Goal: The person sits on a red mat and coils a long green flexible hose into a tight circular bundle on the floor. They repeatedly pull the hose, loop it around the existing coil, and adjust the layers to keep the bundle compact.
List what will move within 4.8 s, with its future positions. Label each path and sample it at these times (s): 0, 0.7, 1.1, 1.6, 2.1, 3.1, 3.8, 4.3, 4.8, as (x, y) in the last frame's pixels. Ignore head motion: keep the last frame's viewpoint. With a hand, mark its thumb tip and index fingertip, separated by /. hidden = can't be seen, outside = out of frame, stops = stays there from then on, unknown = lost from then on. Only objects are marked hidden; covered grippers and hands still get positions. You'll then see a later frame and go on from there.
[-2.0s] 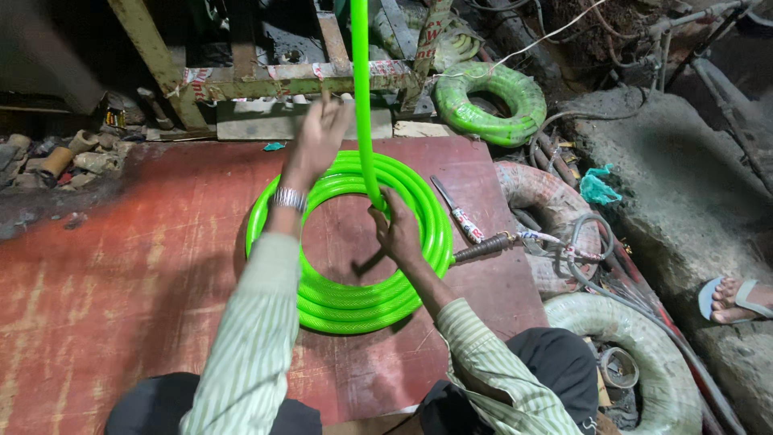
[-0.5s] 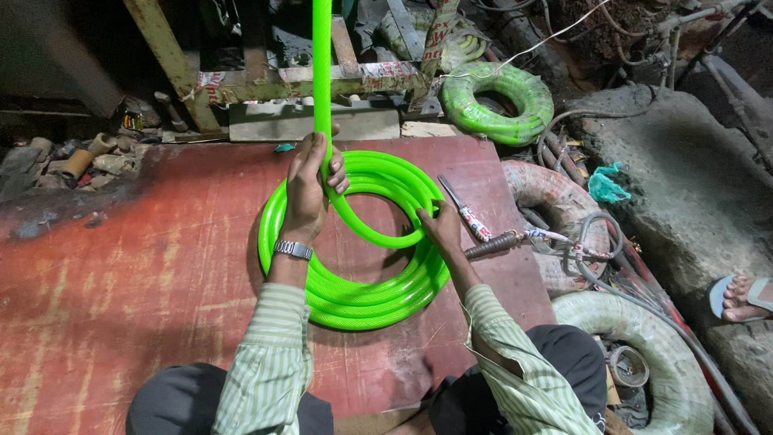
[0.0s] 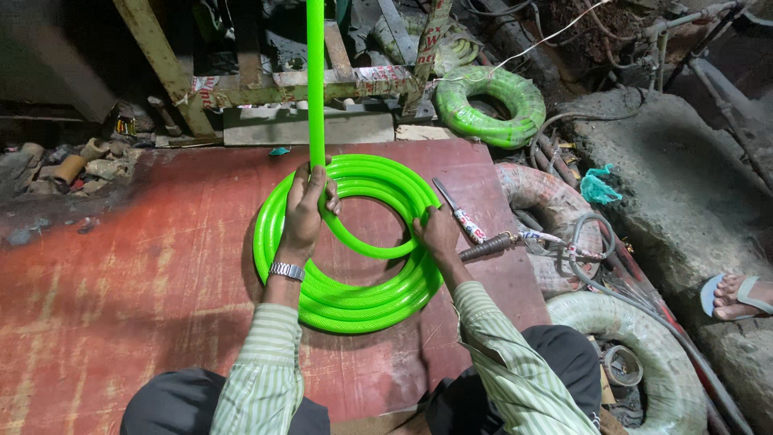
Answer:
left hand: (319, 166)/(330, 161) (315, 200)/(316, 196) (315, 208)/(307, 205) (314, 225)/(302, 215) (312, 241)/(300, 233) (298, 228)/(272, 211) (296, 223)/(276, 200) (305, 227)/(307, 200) (305, 231)/(310, 201)
right hand: (416, 220)/(428, 211) (418, 225)/(428, 210) (375, 268)/(375, 251) (381, 285)/(382, 270) (388, 290)/(385, 281) (376, 294)/(376, 285) (342, 291)/(339, 283) (340, 289)/(338, 284) (411, 78)/(413, 80)

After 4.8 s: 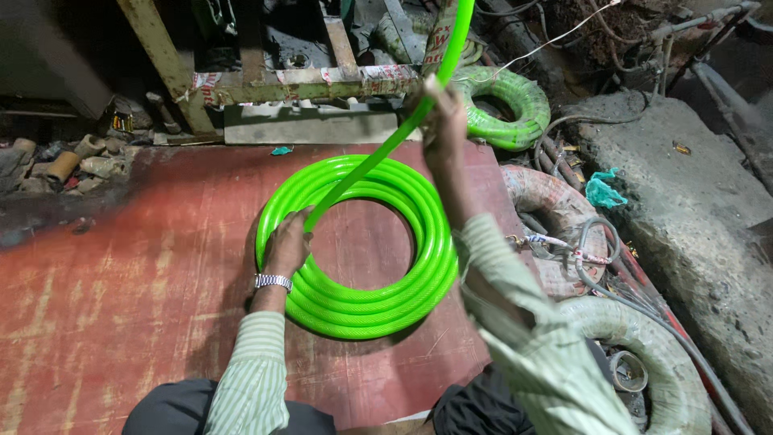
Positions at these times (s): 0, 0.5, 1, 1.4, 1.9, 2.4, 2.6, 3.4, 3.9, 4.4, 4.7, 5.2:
left hand: (307, 236)/(313, 206) (296, 236)/(296, 202) (304, 236)/(310, 221) (305, 240)/(307, 222) (300, 237)/(308, 219) (303, 238)/(307, 219) (304, 238)/(306, 219) (301, 243)/(306, 217) (302, 239)/(308, 217) (301, 238)/(305, 216) (295, 239)/(301, 214) (278, 225)/(283, 199)
right hand: (423, 81)/(424, 83) (425, 35)/(429, 18) (429, 77)/(436, 71) (420, 107)/(432, 98) (424, 133)/(436, 115) (437, 155)/(448, 141) (423, 166)/(435, 151) (418, 193)/(432, 183) (415, 213)/(427, 203) (415, 224)/(430, 215) (417, 226)/(433, 219) (413, 233)/(429, 227)

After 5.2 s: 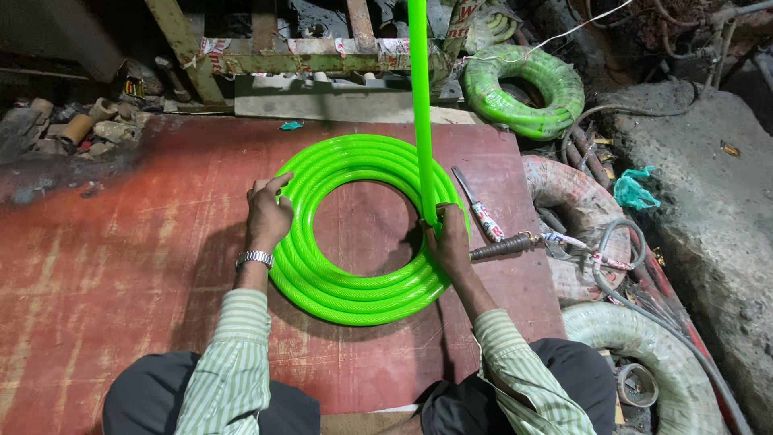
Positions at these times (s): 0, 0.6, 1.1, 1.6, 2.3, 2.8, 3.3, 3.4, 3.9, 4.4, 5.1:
left hand: (282, 201)/(289, 175) (312, 242)/(304, 215) (319, 233)/(300, 209) (345, 142)/(336, 126) (287, 167)/(285, 160) (282, 175)/(272, 162) (302, 193)/(289, 179) (303, 195)/(284, 177) (311, 206)/(296, 188) (315, 217)/(303, 193) (331, 218)/(341, 189)
right hand: (421, 220)/(437, 215) (431, 234)/(435, 223) (430, 238)/(434, 224) (429, 241)/(433, 226) (404, 255)/(408, 232) (394, 254)/(379, 242) (391, 268)/(393, 255) (393, 270)/(392, 257) (394, 274)/(391, 262) (382, 270)/(386, 266) (417, 117)/(406, 117)

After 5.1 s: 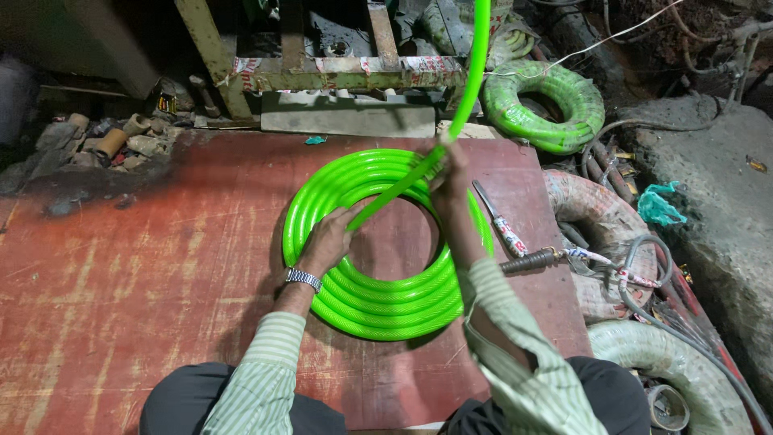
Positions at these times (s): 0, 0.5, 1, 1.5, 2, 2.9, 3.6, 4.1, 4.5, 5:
left hand: (355, 231)/(365, 204) (335, 236)/(338, 218) (335, 238)/(342, 219) (337, 240)/(342, 220) (337, 237)/(341, 219) (338, 239)/(342, 220) (339, 238)/(341, 219) (337, 235)/(343, 219) (341, 240)/(342, 216) (338, 238)/(335, 211)
right hand: (443, 134)/(431, 134) (521, 36)/(532, 13) (479, 93)/(481, 77) (474, 121)/(481, 98) (457, 149)/(466, 138) (500, 191)/(505, 181) (478, 210)/(483, 203) (489, 219)/(493, 214) (480, 222)/(486, 218) (479, 230)/(486, 226)

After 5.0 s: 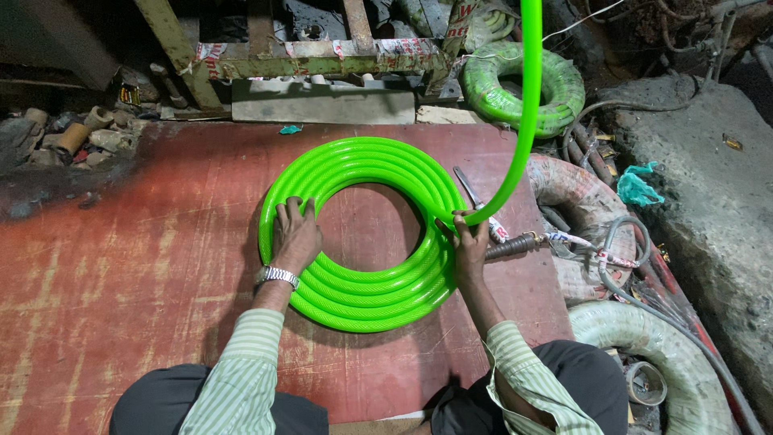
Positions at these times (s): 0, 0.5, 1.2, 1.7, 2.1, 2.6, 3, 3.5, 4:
left hand: (315, 229)/(311, 201) (307, 203)/(303, 183) (334, 174)/(323, 160) (312, 203)/(307, 183) (320, 209)/(312, 191) (311, 210)/(306, 193) (294, 193)/(275, 178) (310, 212)/(280, 186) (306, 224)/(292, 192)
right hand: (457, 216)/(465, 212) (426, 235)/(425, 226) (428, 241)/(420, 219) (427, 221)/(434, 215) (424, 228)/(434, 213) (426, 228)/(436, 213) (426, 227)/(434, 210) (420, 231)/(431, 211) (418, 226)/(431, 212)

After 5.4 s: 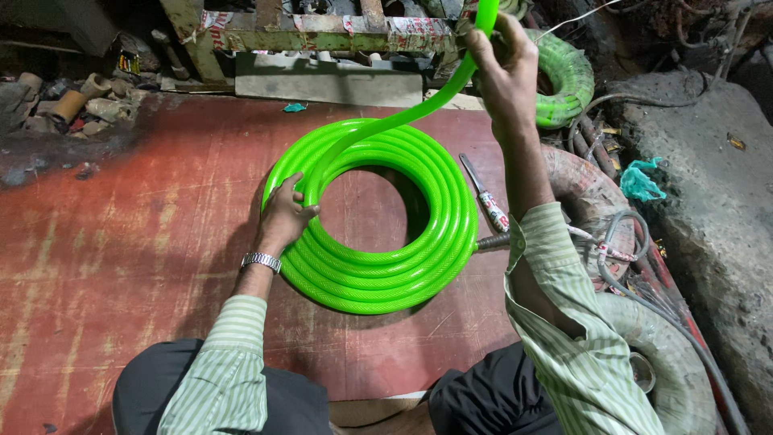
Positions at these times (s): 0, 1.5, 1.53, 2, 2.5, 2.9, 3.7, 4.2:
left hand: (318, 209)/(300, 175) (316, 207)/(314, 186) (316, 207)/(313, 186) (316, 207)/(314, 186) (316, 207)/(314, 186) (311, 205)/(307, 185) (379, 142)/(365, 124) (452, 40)/(427, 18)
right hand: (470, 32)/(471, 18) (442, 127)/(456, 113) (442, 129)/(456, 114) (441, 146)/(452, 133) (442, 164)/(455, 156) (445, 179)/(458, 168) (443, 210)/(449, 196) (443, 216)/(441, 194)

